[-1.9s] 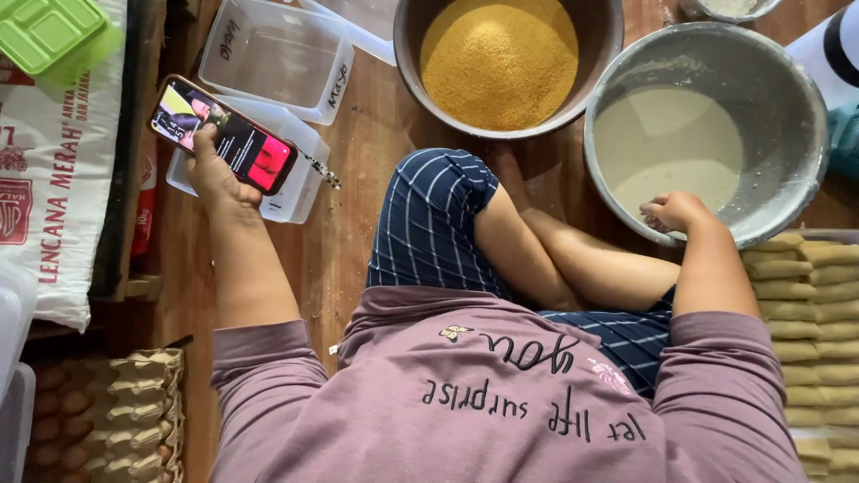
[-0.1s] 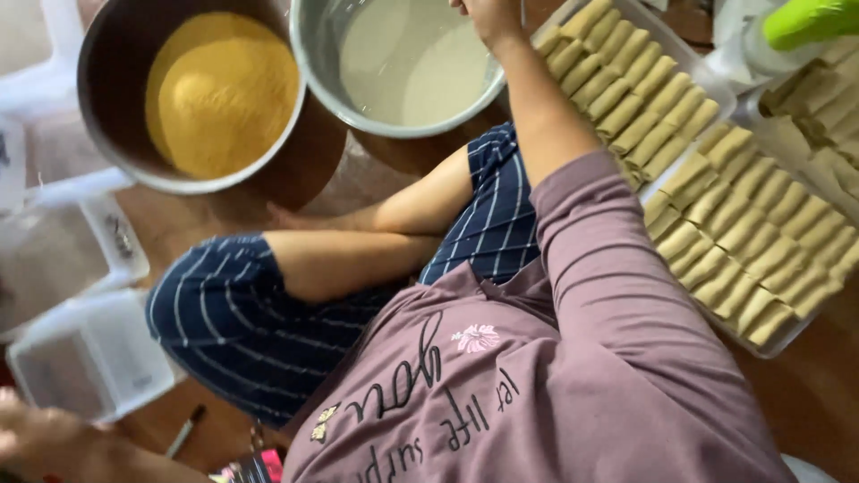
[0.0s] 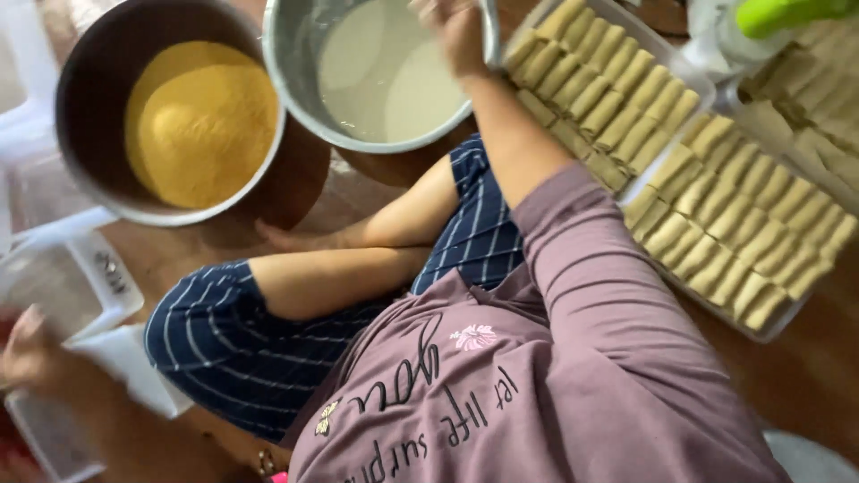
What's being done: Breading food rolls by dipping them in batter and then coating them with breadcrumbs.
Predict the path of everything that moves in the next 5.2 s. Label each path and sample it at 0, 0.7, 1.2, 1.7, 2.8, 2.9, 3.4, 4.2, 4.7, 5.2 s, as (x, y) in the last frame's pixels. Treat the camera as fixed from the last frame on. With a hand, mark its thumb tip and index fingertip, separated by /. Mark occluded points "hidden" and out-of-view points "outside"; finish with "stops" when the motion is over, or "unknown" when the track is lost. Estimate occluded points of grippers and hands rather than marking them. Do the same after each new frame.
brown bowl of breadcrumbs: (170, 110) (172, 114) (181, 129) (180, 152) (159, 148) stops
clear plastic container: (87, 405) (87, 405) (87, 405) (87, 405) outside (18, 461) stops
food roll: hidden hidden (564, 56) (443, 20) (352, 49) (344, 55) (419, 57) (248, 168) (272, 174) (258, 179)
left hand: (45, 300)/(29, 287) (254, 181)/(249, 174) (267, 176)/(261, 186) (232, 209)/(216, 204) (51, 416)/outside (12, 356)/outside (185, 166)/(169, 159) (249, 171)/(210, 171) (222, 151)/(212, 158) (257, 194)/(247, 183)
right hand: (411, 31)/(402, 20) (563, 56)/(576, 60) (581, 40)/(571, 44) (435, 24)/(432, 13) (341, 50)/(331, 54) (322, 54)/(323, 57) (400, 71)/(409, 46) (231, 58)/(224, 50) (592, 62)/(580, 57) outside

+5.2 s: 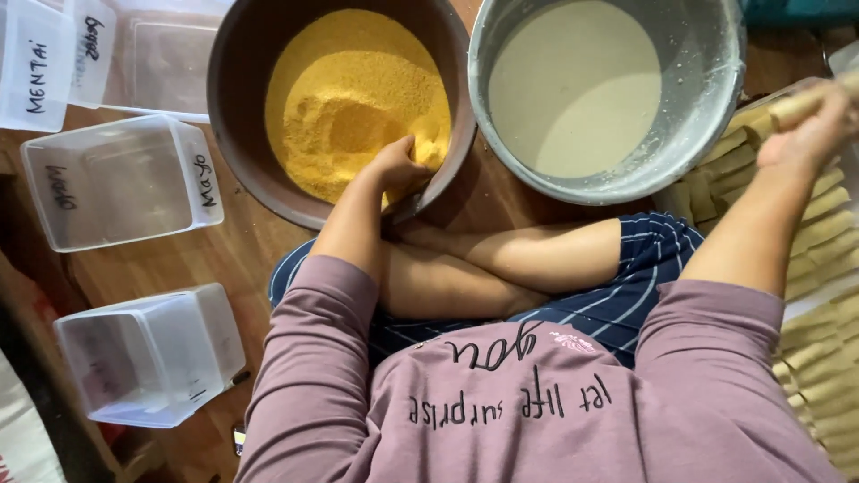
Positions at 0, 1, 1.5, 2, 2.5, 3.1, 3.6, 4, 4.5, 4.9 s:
food roll: (424, 156) (416, 148) (429, 51) stops
food roll: (809, 102) (603, 75) (625, 101) (429, 150) (430, 131) (429, 129) (402, 60) (390, 48) stops
food roll: hidden hidden hidden hidden hidden hidden hidden hidden (617, 78) (597, 86)
left hand: (426, 174)/(418, 158) (414, 170)/(414, 158) (380, 104)/(360, 84) (396, 115)/(405, 146) (439, 124)/(414, 123) (433, 137)/(419, 127) (385, 80)/(397, 101) (385, 76)/(398, 69) (392, 88)/(381, 80) (382, 115)/(370, 114)
right hand: (828, 95)/(823, 90) (617, 55)/(586, 74) (621, 115)/(627, 102) (430, 137)/(427, 130) (858, 58)/(855, 59) (773, 156)/(755, 144) (765, 162)/(749, 159) (767, 172)/(769, 161) (621, 84)/(633, 74) (603, 86)/(597, 83)

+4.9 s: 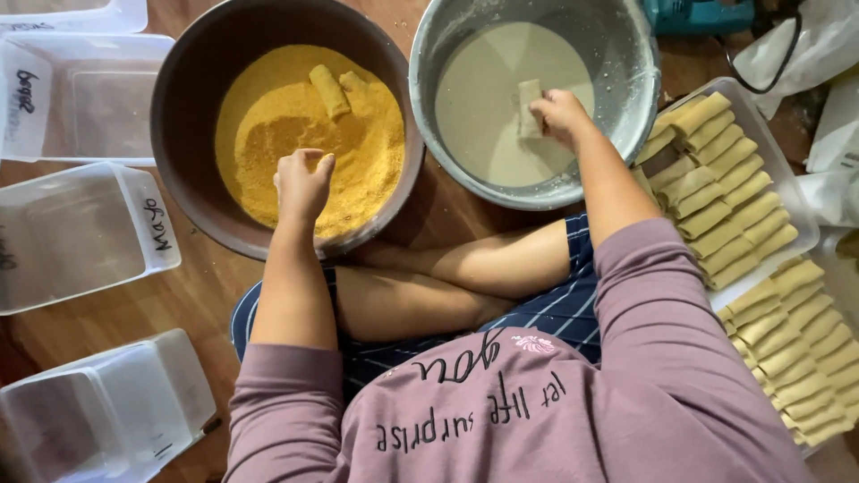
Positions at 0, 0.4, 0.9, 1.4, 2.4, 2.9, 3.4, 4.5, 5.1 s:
food roll: (530, 109) (551, 108) (513, 93) (377, 164) (354, 166) (360, 162) (294, 94) (294, 87) (294, 87)
food roll: hidden hidden hidden hidden hidden (595, 89) (533, 115) (403, 171) (369, 172)
left hand: (331, 160)/(319, 159) (378, 175)/(372, 157) (368, 188)/(341, 177) (381, 153)/(373, 172) (359, 170)/(343, 167) (366, 176)/(348, 160) (288, 115)/(273, 110) (368, 166)/(353, 172) (364, 150)/(343, 153)
right hand: (536, 109)/(530, 106) (541, 89)/(541, 86) (507, 125)/(507, 74) (467, 137)/(468, 124) (658, 135)/(653, 149) (604, 86)/(610, 75) (535, 110)/(538, 102) (421, 163)/(410, 153) (735, 88)/(731, 88)

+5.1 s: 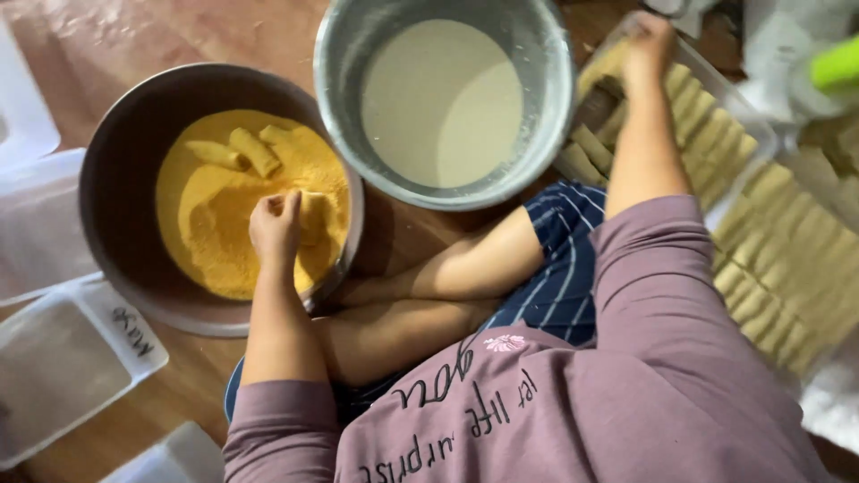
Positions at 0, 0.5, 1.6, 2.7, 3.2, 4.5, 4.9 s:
food roll: (311, 215) (292, 214) (259, 127) stops
food roll: hidden hidden (444, 111) (411, 104) (312, 204) (302, 209) (268, 161)
food roll: hidden hidden hidden hidden hidden (462, 90) (431, 121)
left hand: (295, 197)/(279, 206) (281, 230)/(274, 213) (240, 211)/(205, 214) (294, 229)/(278, 237) (322, 218)/(319, 204) (289, 239)/(287, 224) (231, 201)/(228, 187)
right hand: (636, 26)/(632, 28) (620, 59)/(653, 42) (444, 126)/(440, 107) (399, 151)/(381, 100) (345, 144)/(336, 138) (469, 94)/(474, 78) (429, 118)/(427, 110)

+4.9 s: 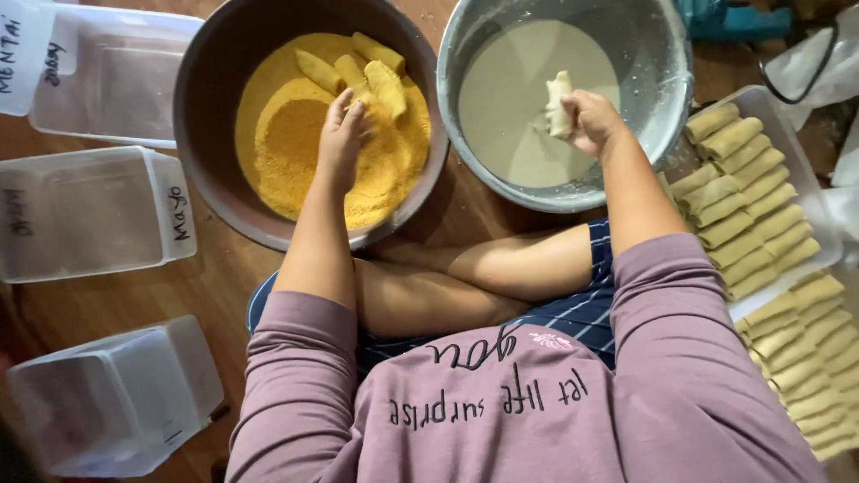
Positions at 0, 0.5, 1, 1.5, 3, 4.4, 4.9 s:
food roll: (385, 89) (403, 87) stops
food roll: (560, 105) (596, 78) (543, 90) (402, 161) (367, 146) (302, 77) (302, 77)
food roll: hidden hidden hidden hidden (558, 101) (429, 154) (378, 144)
left hand: (362, 107)/(356, 95) (386, 160)/(366, 137) (383, 168)/(359, 164) (423, 173)/(414, 155) (371, 147)/(365, 149) (401, 159)/(385, 161) (417, 163)/(400, 147)
right hand: (561, 101)/(559, 93) (577, 74)/(584, 69) (532, 129)/(523, 73) (489, 97)/(483, 90) (556, 111)/(562, 95) (437, 162)/(430, 144) (729, 117)/(739, 113)

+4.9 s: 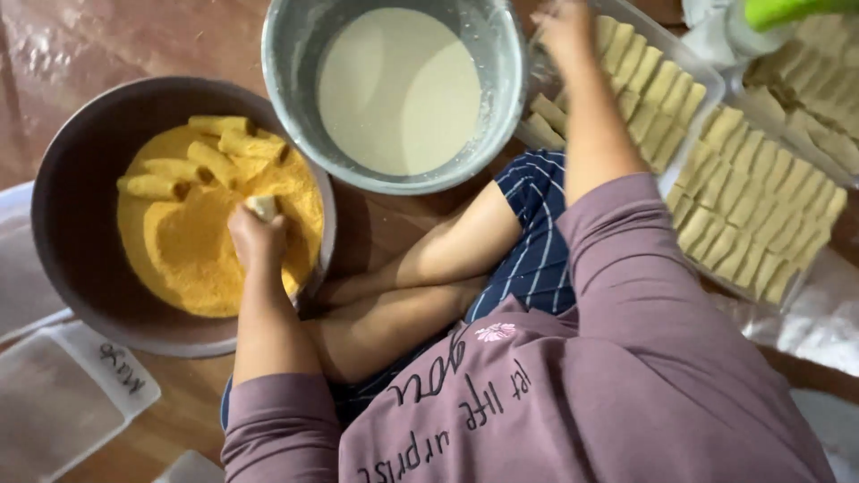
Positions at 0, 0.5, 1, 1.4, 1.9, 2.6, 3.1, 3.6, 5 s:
food roll: (262, 209) (280, 199) (286, 203) (218, 163) stops
food roll: hidden hidden (440, 57) (391, 105) (367, 112) (265, 252) (251, 217) (258, 219) (130, 228)
left hand: (287, 222)/(264, 215) (234, 220)/(242, 222) (271, 231)/(268, 222) (171, 201)/(164, 198) (274, 246)/(241, 236) (231, 233)/(257, 249) (276, 226)/(251, 222) (229, 228)/(226, 203) (287, 232)/(261, 218)
right hand: (545, 33)/(552, 24) (579, 86)/(607, 76) (450, 56)/(452, 38) (400, 112)/(394, 99) (352, 100)/(355, 98) (272, 227)/(259, 220) (551, 40)/(555, 34) (614, 82)/(609, 81) (375, 101)/(375, 110)

